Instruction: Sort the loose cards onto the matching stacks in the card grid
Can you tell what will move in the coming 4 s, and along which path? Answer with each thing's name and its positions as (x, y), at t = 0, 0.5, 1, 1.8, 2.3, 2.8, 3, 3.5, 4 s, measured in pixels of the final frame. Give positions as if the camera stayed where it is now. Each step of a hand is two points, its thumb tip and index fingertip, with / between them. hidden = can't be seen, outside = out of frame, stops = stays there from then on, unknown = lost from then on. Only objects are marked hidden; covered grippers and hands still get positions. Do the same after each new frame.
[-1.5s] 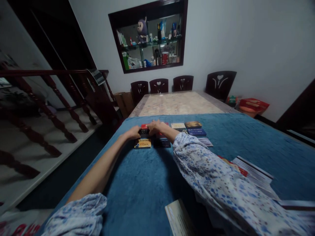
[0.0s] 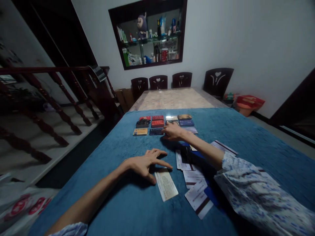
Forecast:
black card with cream back: (166, 184) (167, 183) (154, 155) (154, 147) (154, 148) (157, 144) (162, 137) (172, 125) (172, 121)
left hand: (157, 189)/(172, 171) (164, 190)/(171, 172) (152, 161)/(152, 150) (147, 150)/(152, 142) (148, 153)/(153, 142) (152, 150)/(156, 138) (157, 143)/(159, 133) (166, 129)/(168, 123) (166, 126)/(168, 123)
right hand: (165, 138)/(163, 136) (169, 146)/(166, 143) (161, 158)/(159, 151) (164, 147)/(158, 142) (164, 152)/(157, 142) (165, 151)/(161, 139) (169, 143)/(165, 132) (178, 129)/(175, 123) (177, 126)/(176, 121)

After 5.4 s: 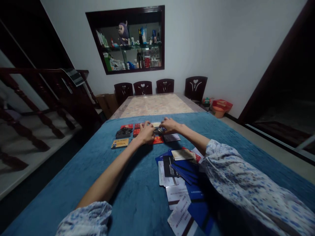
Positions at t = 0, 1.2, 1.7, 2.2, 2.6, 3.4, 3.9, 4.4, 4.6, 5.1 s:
black card with cream back: (183, 155) (182, 154) (181, 150) (177, 145) (176, 144) (173, 142) (167, 138) (160, 133) (157, 130) (156, 129)
left hand: (154, 136)/(156, 134) (179, 161)/(174, 161) (176, 153)/(177, 155) (168, 146)/(176, 142) (167, 148)/(174, 140) (166, 148)/(171, 136) (167, 144)/(165, 136) (158, 139)/(158, 131) (154, 135)/(155, 129) (149, 134)/(152, 132)
right hand: (164, 133)/(160, 130) (191, 159)/(182, 151) (187, 153)/(183, 153) (186, 144)/(179, 140) (184, 145)/(178, 139) (182, 147)/(174, 135) (169, 144)/(168, 135) (165, 138)/(164, 131) (161, 134)/(161, 129) (162, 134)/(161, 130)

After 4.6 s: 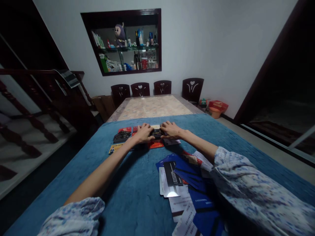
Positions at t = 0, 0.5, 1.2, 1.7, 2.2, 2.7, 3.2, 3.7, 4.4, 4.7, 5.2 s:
blue card with white lettering: (187, 170) (187, 170) (187, 170) (187, 170) (187, 170) (187, 170) (188, 172) (188, 169) (184, 156) (184, 154) (183, 153)
left hand: (154, 138)/(154, 132) (148, 138)/(151, 135) (150, 139)/(151, 135) (161, 145)/(166, 142) (181, 165)/(184, 162) (182, 174)/(183, 172) (182, 175)/(185, 174) (179, 171)/(184, 169) (173, 158)/(183, 154) (172, 158)/(181, 149) (174, 158)/(181, 148)
right hand: (161, 138)/(161, 132) (161, 137)/(160, 134) (163, 137)/(159, 132) (176, 142)/(171, 139) (193, 157)/(189, 154) (198, 179)/(191, 169) (200, 179)/(196, 176) (201, 175)/(194, 173) (199, 159)/(192, 154) (197, 158)/(190, 151) (193, 160)/(187, 147)

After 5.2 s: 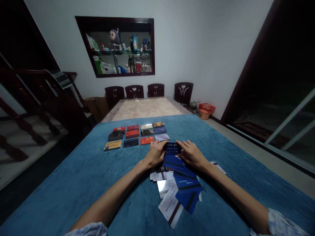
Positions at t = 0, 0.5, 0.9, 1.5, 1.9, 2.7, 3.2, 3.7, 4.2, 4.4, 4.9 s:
blue card with white lettering: (172, 148) (168, 143) (164, 138) (161, 132) stops
black card with white text: (161, 168) (161, 168) (161, 168) (161, 168) (161, 168) (161, 168) (161, 168) (161, 168) (161, 168) (160, 164) (153, 164)
left hand: (163, 152)/(169, 143) (162, 150)/(165, 139) (159, 145)/(162, 136) (156, 136)/(158, 130) (155, 133)/(157, 129) (156, 133)/(157, 130) (155, 133)/(157, 130) (155, 133)/(157, 128) (154, 146)/(160, 144) (153, 158)/(164, 154) (143, 163)/(153, 159)
right hand: (179, 153)/(175, 142) (175, 148)/(171, 139) (171, 144)/(167, 135) (168, 135)/(164, 129) (166, 132)/(163, 128) (165, 132)/(163, 129) (166, 132)/(163, 129) (167, 132)/(163, 127) (168, 137)/(165, 135) (164, 142)/(160, 141) (156, 159)/(152, 155)

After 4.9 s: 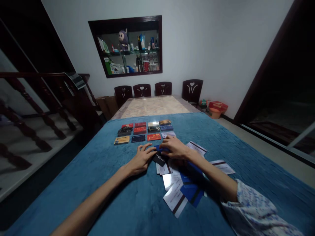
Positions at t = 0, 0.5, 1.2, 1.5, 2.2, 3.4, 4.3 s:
black card with white text: (159, 159) (155, 160) (151, 157) (151, 153) (150, 152) (137, 143) (127, 130)
left hand: (150, 157)/(159, 154) (148, 167)/(155, 158) (144, 156)/(151, 154) (142, 155)/(148, 151) (144, 159)/(148, 149) (131, 151)/(136, 139) (123, 135)/(127, 129)
right hand: (162, 154)/(159, 150) (158, 170)/(154, 159) (159, 156)/(154, 157) (160, 154)/(153, 147) (159, 154)/(152, 147) (146, 148)/(143, 140) (134, 132)/(133, 129)

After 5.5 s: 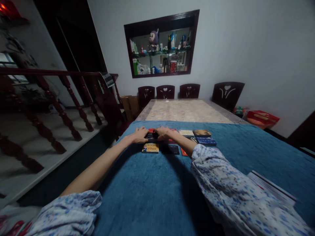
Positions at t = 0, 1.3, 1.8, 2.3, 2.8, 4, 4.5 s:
blue card with magnetic stripe: hidden hidden hidden (212, 172) (212, 172) (220, 178) (222, 176)
left hand: (146, 140)/(149, 136) (148, 141)/(151, 138) (148, 142)/(150, 136) (152, 137)/(156, 135) (174, 149)/(178, 149) (214, 181)/(220, 173) (220, 177)/(220, 174)
right hand: (159, 139)/(154, 134) (160, 141)/(155, 137) (161, 141)/(156, 136) (176, 135)/(170, 133) (206, 148)/(200, 149) (237, 194)/(227, 179) (238, 185)/(233, 184)

